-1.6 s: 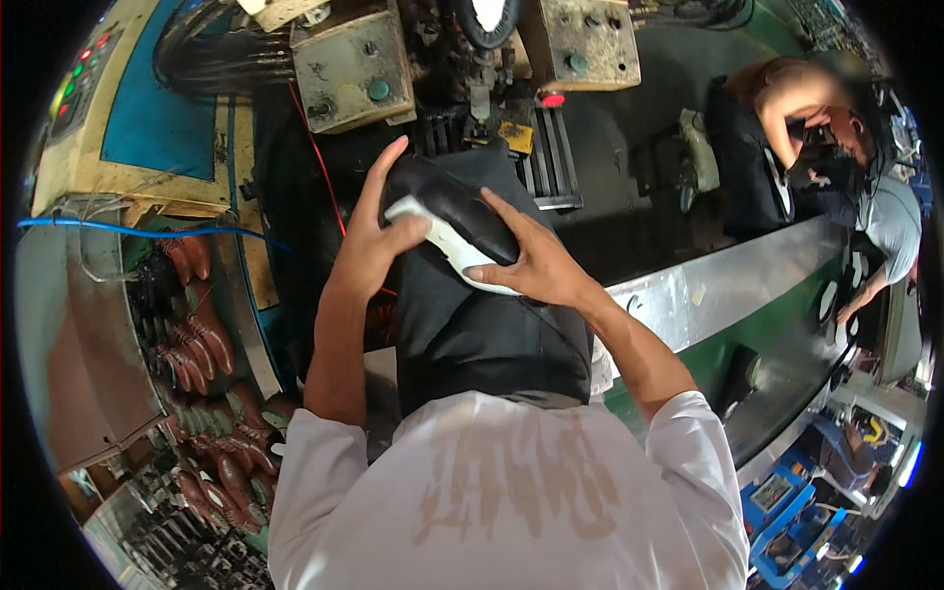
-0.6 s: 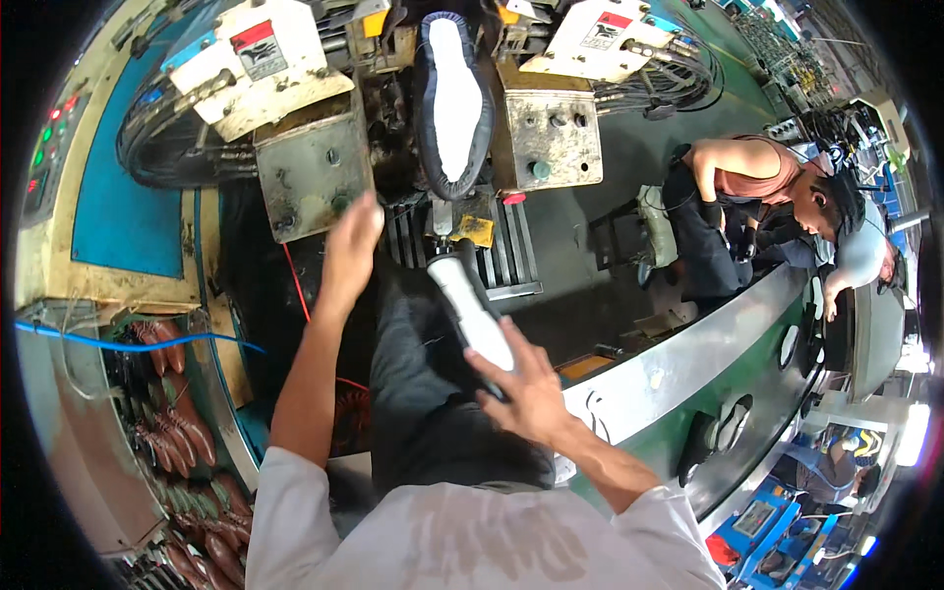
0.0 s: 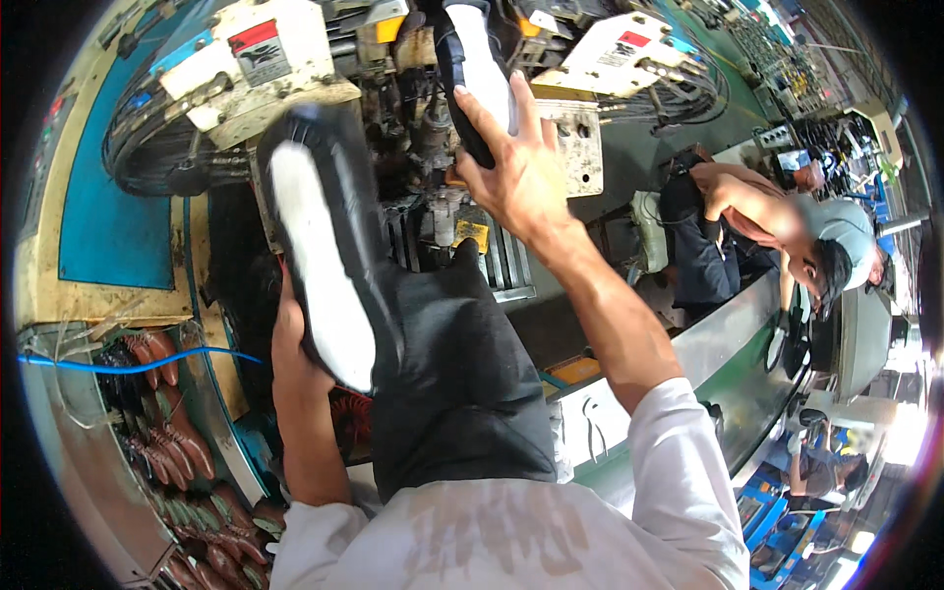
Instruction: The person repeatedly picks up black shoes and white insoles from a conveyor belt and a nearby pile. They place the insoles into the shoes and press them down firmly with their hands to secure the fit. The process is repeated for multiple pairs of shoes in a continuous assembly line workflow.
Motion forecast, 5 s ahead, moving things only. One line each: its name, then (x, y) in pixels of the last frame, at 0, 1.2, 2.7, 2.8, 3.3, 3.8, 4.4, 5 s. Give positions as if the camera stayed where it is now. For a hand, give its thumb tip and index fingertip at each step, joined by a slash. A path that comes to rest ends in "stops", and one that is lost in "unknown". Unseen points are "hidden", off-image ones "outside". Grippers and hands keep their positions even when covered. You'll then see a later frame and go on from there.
black shoe with white insole: (479, 74) hidden (461, 20) stops
black shoe with white insole: (330, 248) (401, 279) (328, 554) (328, 547) hidden hidden hidden hidden
black shoe with white insole: hidden hidden hidden hidden hidden (676, 457) (644, 464) (581, 414)
left hand: (290, 292)/(313, 246) (409, 304)/(365, 241) (328, 569)/(324, 578) (329, 558)/(322, 573) (281, 541)/(264, 541) (489, 370)/(512, 346) (516, 389)/(532, 374) (606, 382)/(622, 346)
right hand: (473, 162)/(461, 99) (413, 55)/(418, 6) (347, 437)/(343, 425) (351, 436)/(346, 425) (429, 380)/(417, 370) (648, 461)/(655, 458) (648, 460)/(657, 468) (614, 409)/(583, 392)

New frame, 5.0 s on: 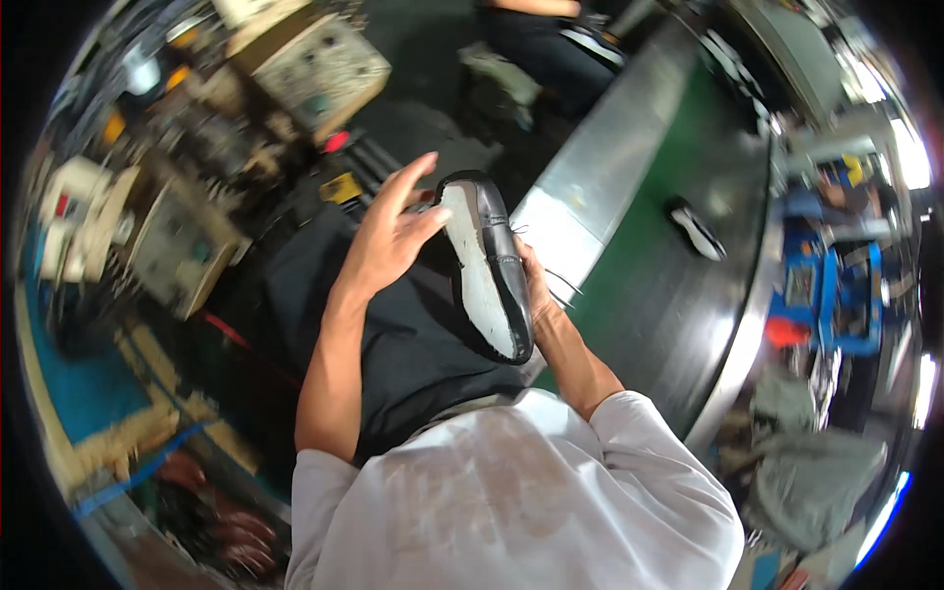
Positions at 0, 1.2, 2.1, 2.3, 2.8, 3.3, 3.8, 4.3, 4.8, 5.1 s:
black shoe with white insole: (140, 71) (140, 71) (140, 71) (140, 71) (140, 71) (140, 71) (191, 121) (93, 250) (248, 331) (249, 324)
black shoe with white insole: (485, 265) (381, 313) (379, 313) (327, 313) (348, 338) (316, 285) (336, 158) (197, 102) (212, 120) (212, 120)
left hand: (437, 210)/(433, 166) (319, 272)/(315, 251) (358, 301)/(318, 266) (312, 372)/(272, 286) (349, 370)/(301, 323) (277, 273)/(268, 257) (175, 116)/(193, 116) (135, 278)/(169, 223) (255, 354)/(268, 340) (259, 350)/(268, 347)
right hand: (519, 240)/(479, 244) (345, 295)/(349, 232) (384, 330)/(394, 269) (381, 358)/(377, 261) (381, 339)/(363, 276) (368, 332)/(323, 271) (369, 232)/(326, 185) (217, 155)/(177, 128) (261, 192)/(262, 180) (268, 207)/(267, 192)

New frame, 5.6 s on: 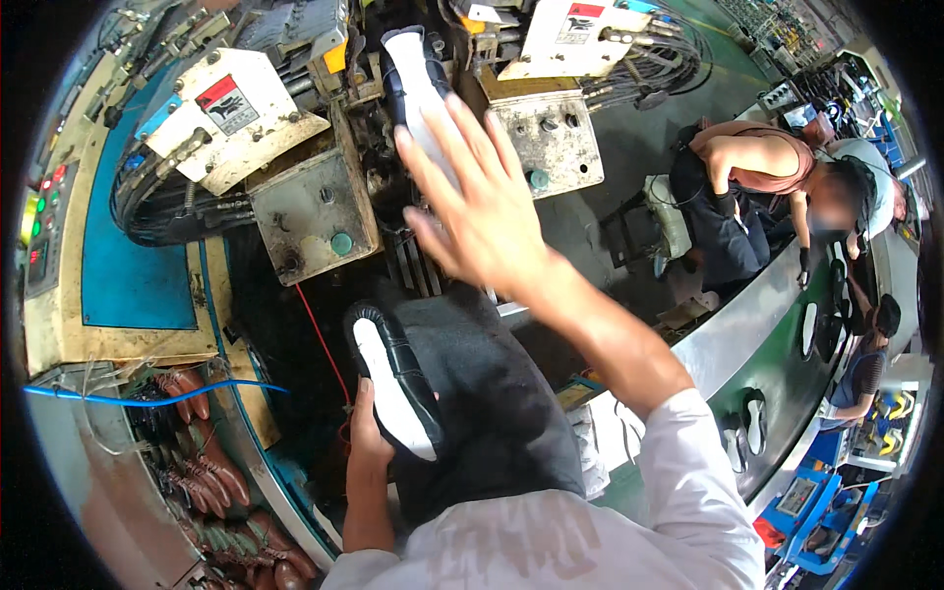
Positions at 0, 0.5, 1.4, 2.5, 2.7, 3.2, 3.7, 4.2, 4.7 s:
black shoe with white insole: (394, 382) (417, 353) (419, 352) (339, 563) (332, 561) hidden hidden hidden hidden
black shoe with white insole: (423, 115) (401, 57) hidden (394, 21) stops
black shoe with white insole: (735, 441) (735, 441) (735, 441) (735, 441) (735, 441) (735, 441) (721, 450) (686, 475) (618, 428)
left hand: (361, 377)/(392, 360) (377, 364)/(424, 335) (389, 352)/(430, 338) (345, 556)/(338, 575) (347, 543)/(334, 562) (360, 405)/(353, 378) (422, 365)/(432, 336) (567, 393)/(578, 366) (597, 372)/(623, 347)
right hand: (423, 230)/(409, 160) (396, 114)/(388, 68) (404, 239)/(401, 180) (392, 394)/(388, 390) (429, 368)/(423, 364) (654, 412)/(651, 405) (711, 470)/(732, 447) (671, 470)/(688, 472) (575, 441)/(610, 384)

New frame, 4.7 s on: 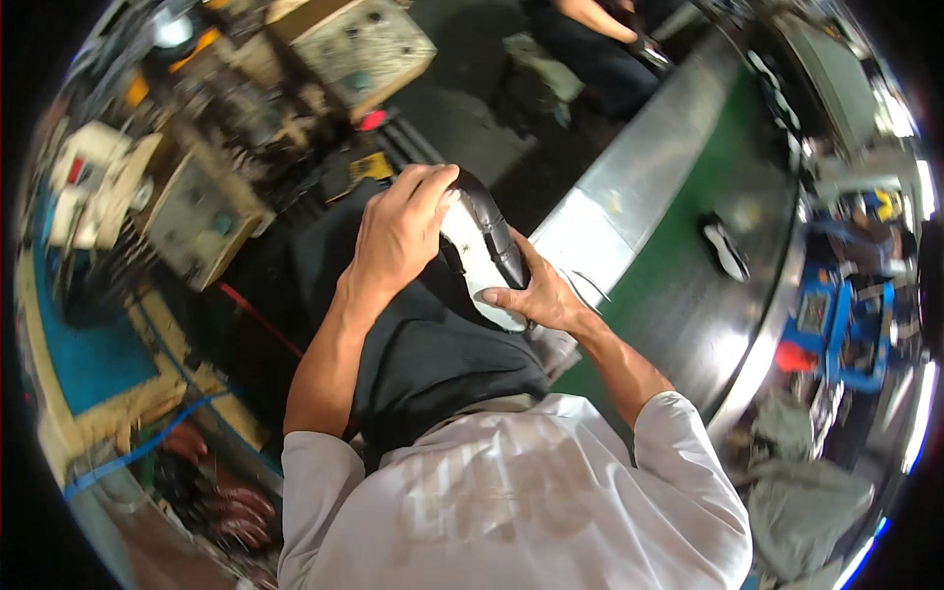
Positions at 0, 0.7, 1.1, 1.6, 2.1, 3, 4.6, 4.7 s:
black shoe with white insole: (173, 29) (173, 29) (173, 29) (173, 29) (174, 177) (178, 225) outside outside
black shoe with white insole: (481, 251) (314, 302) (349, 262) (357, 203) (179, 58) hidden (175, 58) (175, 58)
left hand: (452, 208)/(461, 168) (312, 263)/(285, 229) (319, 228)/(319, 219) (245, 176)/(237, 168) (177, 209)/(185, 179) (203, 268)/(263, 241) (450, 568)/(466, 575) (456, 568)/(474, 573)
right hand: (485, 299)/(510, 229) (389, 322)/(376, 239) (431, 322)/(378, 307) (427, 288)/(398, 251) (247, 117)/(208, 84) (196, 87)/(175, 62) (300, 290)/(300, 286) (300, 290)/(299, 286)

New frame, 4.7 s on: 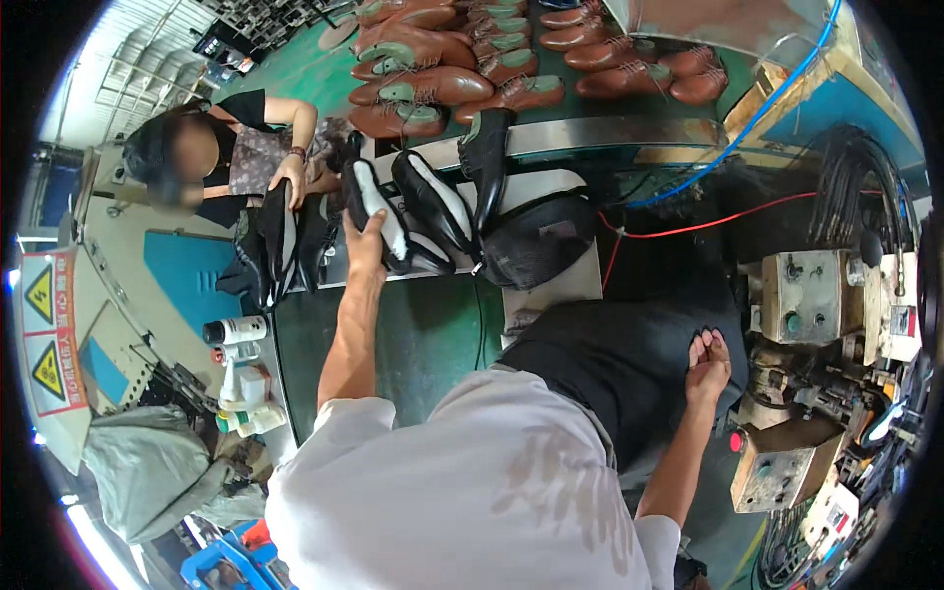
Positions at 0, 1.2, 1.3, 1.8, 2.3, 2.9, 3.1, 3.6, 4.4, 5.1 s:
black shoe with white insole: (485, 159) (485, 159) (485, 159) (485, 159) (443, 196) hidden hidden hidden hidden hidden
black shoe with white insole: (435, 202) (435, 202) (435, 202) (451, 203) (396, 205) hidden hidden hidden hidden hidden
black shoe with white insole: (375, 211) (399, 232) (422, 239) (520, 218) (520, 218) hidden hidden hidden hidden hidden
black shoe with white insole: outside outside outside outside outside outside outside (450, 569) (673, 585) (801, 481)
left hand: (383, 212)/(352, 210) (375, 223)/(349, 208) (394, 202)/(372, 179) (456, 181)/(438, 162) (442, 209)/(414, 179) (717, 303)/(730, 290) (717, 411)/(731, 409) (723, 408)/(737, 418) (676, 531)/(683, 540) (742, 418)/(762, 398)
right hand: (718, 338)/(715, 330) (705, 364)/(702, 355) (704, 365)/(701, 356) (700, 371)/(699, 362) (696, 368)/(697, 359) (643, 484)/(648, 476) (496, 532)/(497, 532) (428, 547)/(437, 570) (618, 501)/(612, 512) (680, 421)/(715, 443)

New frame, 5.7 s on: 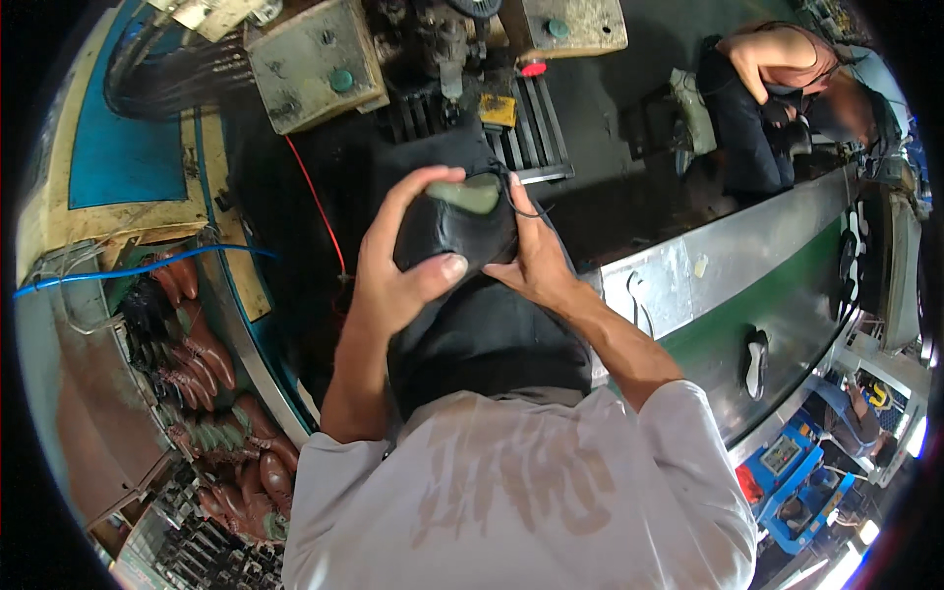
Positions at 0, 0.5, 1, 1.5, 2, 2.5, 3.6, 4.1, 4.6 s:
black shoe with white insole: (475, 6) (475, 6) (475, 6) (348, 22) (310, 176) (392, 129) (306, 359) (397, 534) (439, 542)
black shoe with white insole: (459, 224) (486, 198) (548, 144) outside outside hidden hidden outside outside
left hand: (457, 264)/(441, 168) (440, 143)/(433, 136) (391, 23)/(378, 21) (315, 54)/(350, 38) (258, 199)/(321, 162) (351, 126)/(383, 130) (326, 390)/(291, 359) (405, 526)/(402, 545) (447, 542)/(433, 558)
right hand: (478, 265)/(514, 172) (521, 277)/(481, 245) (550, 246)/(545, 188) outside outside outside (272, 265)/(269, 236) (353, 230)/(352, 229) (359, 241)/(357, 241)

